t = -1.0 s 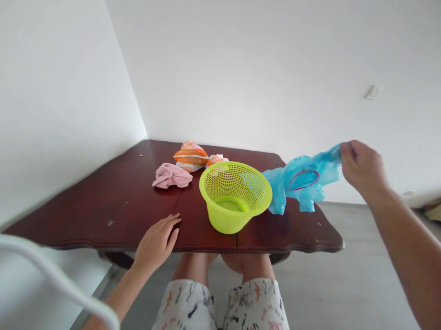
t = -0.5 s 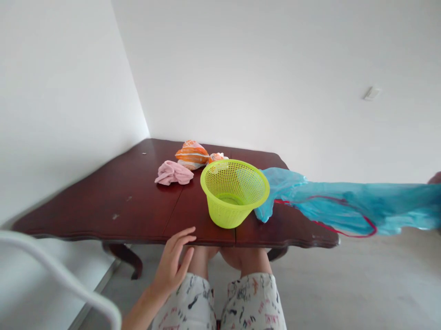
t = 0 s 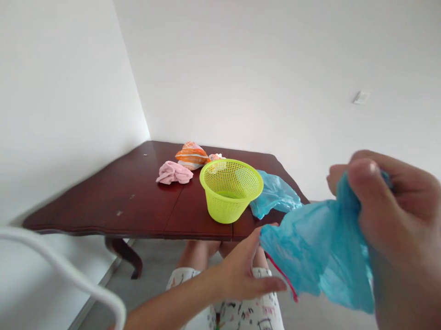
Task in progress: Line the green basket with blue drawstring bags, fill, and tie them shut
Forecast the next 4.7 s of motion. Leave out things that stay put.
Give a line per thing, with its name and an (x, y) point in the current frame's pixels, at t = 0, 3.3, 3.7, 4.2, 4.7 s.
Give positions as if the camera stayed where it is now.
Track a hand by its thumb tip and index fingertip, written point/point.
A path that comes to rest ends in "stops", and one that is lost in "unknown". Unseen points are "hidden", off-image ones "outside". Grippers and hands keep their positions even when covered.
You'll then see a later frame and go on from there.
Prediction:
blue drawstring bag: (324, 249) (229, 178) stops
left hand: (285, 307)/(276, 237) (205, 147)/(205, 146) (201, 159)/(207, 160) (216, 170)/(217, 166) (209, 157)/(212, 156)

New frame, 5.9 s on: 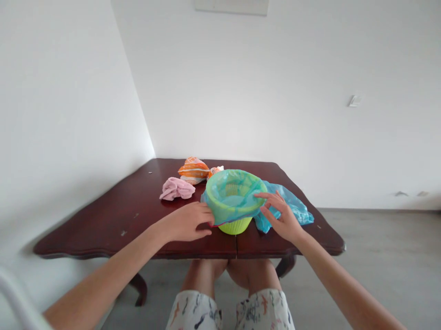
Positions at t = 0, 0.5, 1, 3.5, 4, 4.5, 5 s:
large orange and white plastic bag: (194, 170) (194, 170) (194, 170) (195, 309) (197, 281) (201, 246) (229, 194)

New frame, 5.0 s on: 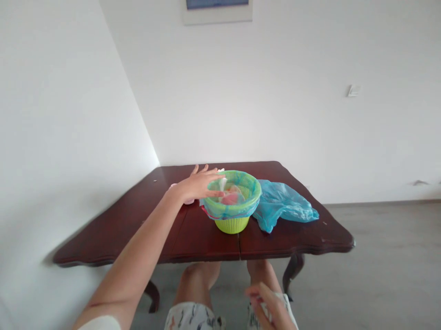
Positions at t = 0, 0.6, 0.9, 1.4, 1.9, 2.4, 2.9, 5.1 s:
blue drawstring bag: (234, 195) (232, 195) (233, 193) (237, 192) (239, 192) (239, 192) (236, 182) (245, 183)
left hand: (223, 195)/(224, 179) (210, 216)/(208, 210) (208, 212)/(209, 213) (217, 197)/(213, 201) (218, 194)/(216, 197) (217, 192)/(204, 192) (208, 171)/(202, 172) (202, 145)/(205, 154)
right hand: (256, 296)/(250, 294) (264, 222)/(265, 212) (257, 212)/(255, 212) (261, 200)/(263, 200) (264, 207)/(265, 204) (271, 191)/(270, 188) (266, 165)/(265, 163) unknown

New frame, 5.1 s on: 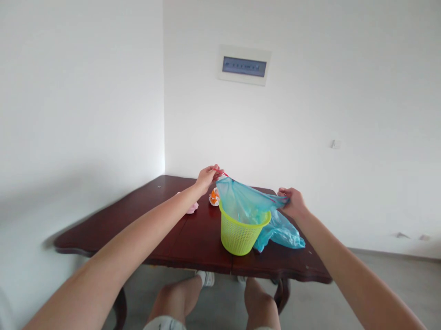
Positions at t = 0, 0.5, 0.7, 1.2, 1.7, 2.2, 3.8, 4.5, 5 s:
blue drawstring bag: (246, 201) (247, 210) (251, 215) (252, 215) (245, 209) (240, 205) (242, 206) (244, 205) (255, 213)
left hand: (220, 164)/(220, 171) (221, 164)/(225, 174) (250, 193)/(251, 179) (241, 206)/(249, 190) (241, 183)/(244, 175) (222, 157)/(226, 165) (249, 165)/(257, 172) (265, 172)/(265, 160) (256, 203)/(264, 196)

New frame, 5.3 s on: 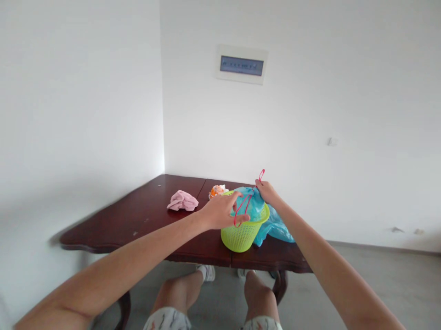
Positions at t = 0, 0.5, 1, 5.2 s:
blue drawstring bag: (249, 204) (245, 206) (256, 159) (245, 186)
pink cloth: (183, 201) (183, 201) (183, 201) (248, 188)
green plastic basket: (242, 226) (242, 226) (242, 226) (238, 216)
left hand: (248, 217)/(245, 199) (234, 209)/(236, 192) (203, 215)/(203, 215) (234, 217)/(225, 206)
right hand: (252, 176)/(255, 190) (238, 191)/(242, 194) (255, 152)/(263, 138) (246, 196)/(247, 184)

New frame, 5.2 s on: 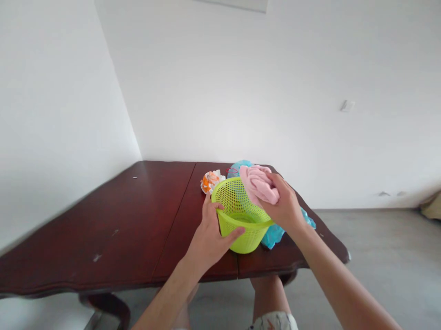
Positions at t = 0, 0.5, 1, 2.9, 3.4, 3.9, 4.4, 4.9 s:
blue drawstring bag: (279, 231) (279, 231) (279, 231) outside outside outside outside outside
pink cloth: (259, 184) (232, 227) (165, 222) stops
right hand: (256, 196)/(257, 177) (236, 234)/(234, 212) (259, 269)/(259, 248) outside outside outside outside (332, 318)/(318, 308)

